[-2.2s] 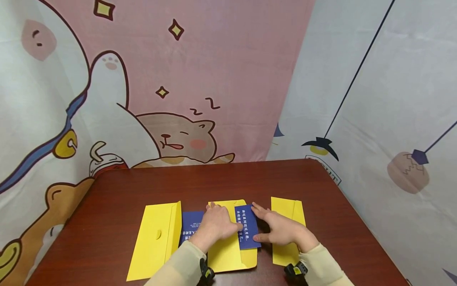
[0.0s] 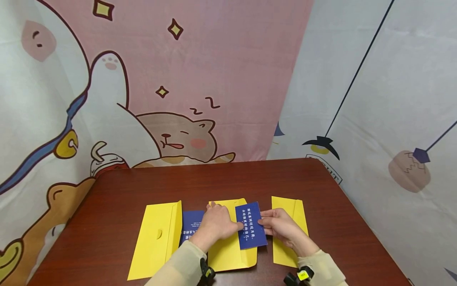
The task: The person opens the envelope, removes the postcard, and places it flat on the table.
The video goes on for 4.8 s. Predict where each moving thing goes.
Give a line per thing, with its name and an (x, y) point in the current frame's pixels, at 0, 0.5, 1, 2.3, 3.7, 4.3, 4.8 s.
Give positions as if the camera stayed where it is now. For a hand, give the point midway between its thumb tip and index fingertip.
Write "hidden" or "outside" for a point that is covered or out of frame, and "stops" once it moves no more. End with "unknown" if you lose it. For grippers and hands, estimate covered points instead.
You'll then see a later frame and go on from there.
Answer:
blue postcard: (251, 226) (254, 224) (261, 223) (273, 220) (276, 223) (269, 223) (267, 224)
right hand: (261, 219) (266, 218) (270, 216) (280, 213) (281, 216) (279, 219) (278, 220)

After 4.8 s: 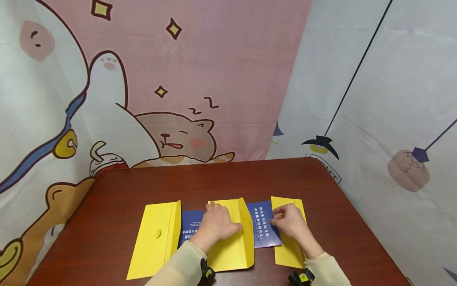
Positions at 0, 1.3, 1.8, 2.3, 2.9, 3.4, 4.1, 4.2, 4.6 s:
left hand: (237, 220) (238, 223) (237, 221) (247, 203) (295, 228) (297, 232) unknown
right hand: (277, 219) (282, 217) (294, 215) (301, 218) (299, 223) (302, 228) (304, 229) (305, 229) (311, 229)

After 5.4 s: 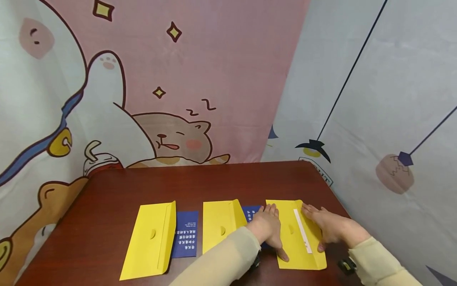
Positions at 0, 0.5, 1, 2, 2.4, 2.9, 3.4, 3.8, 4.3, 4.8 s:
white postcard: (302, 230) (302, 230) (302, 230) (302, 230) (302, 230) (302, 230) (317, 249) (318, 251) (317, 250) (314, 249)
left hand: (289, 234) (291, 233) (301, 226) (309, 223) (309, 221) (310, 222) (309, 223) (311, 220) stops

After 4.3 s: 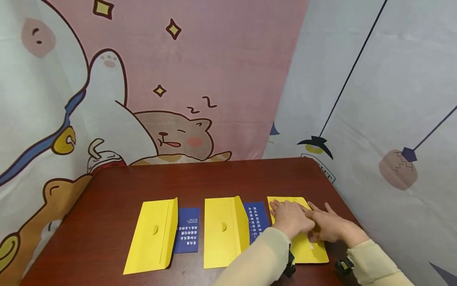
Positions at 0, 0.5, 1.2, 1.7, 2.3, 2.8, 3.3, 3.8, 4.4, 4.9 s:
white postcard: (311, 245) (309, 243) (306, 225) (306, 223) (308, 221) (309, 221) (309, 218) (309, 218) (309, 219) (314, 221)
right hand: (308, 228) (308, 227) (312, 227) (316, 226) (318, 225) (321, 225) (323, 210) (322, 214) (321, 217) (327, 217)

